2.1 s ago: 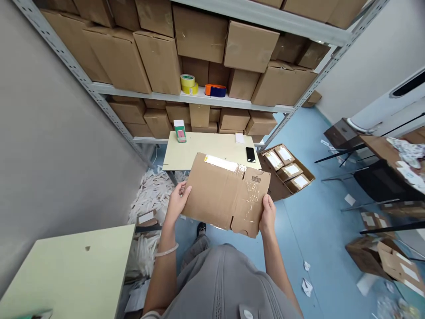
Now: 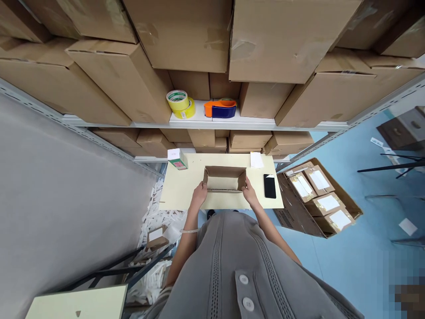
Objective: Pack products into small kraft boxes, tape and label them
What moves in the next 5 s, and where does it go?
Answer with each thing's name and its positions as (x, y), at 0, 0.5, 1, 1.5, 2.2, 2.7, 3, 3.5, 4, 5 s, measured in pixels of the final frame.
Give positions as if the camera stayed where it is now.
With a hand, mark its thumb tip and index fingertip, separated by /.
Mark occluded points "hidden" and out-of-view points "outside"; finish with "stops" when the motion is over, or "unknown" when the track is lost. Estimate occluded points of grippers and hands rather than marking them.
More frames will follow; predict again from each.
left hand: (205, 183)/(207, 183) (213, 183)/(206, 177) (216, 191)/(211, 180) (211, 188)/(211, 179) (209, 180)/(201, 177) (209, 179)/(200, 176) (208, 179)/(204, 172) (209, 177)/(203, 171) (230, 188)/(226, 173) (225, 187)/(225, 173)

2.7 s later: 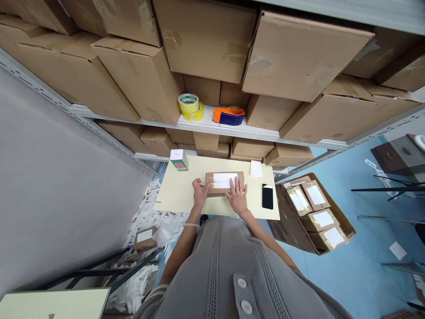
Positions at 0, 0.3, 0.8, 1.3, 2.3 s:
left hand: (210, 183)/(201, 179) (209, 183)/(206, 175) (211, 181)/(205, 174) (231, 194)/(228, 179) (225, 193)/(226, 179)
right hand: (227, 191)/(231, 179) (231, 188)/(231, 179) (233, 187)/(232, 180) (235, 189)/(232, 182) (225, 122)/(231, 121)

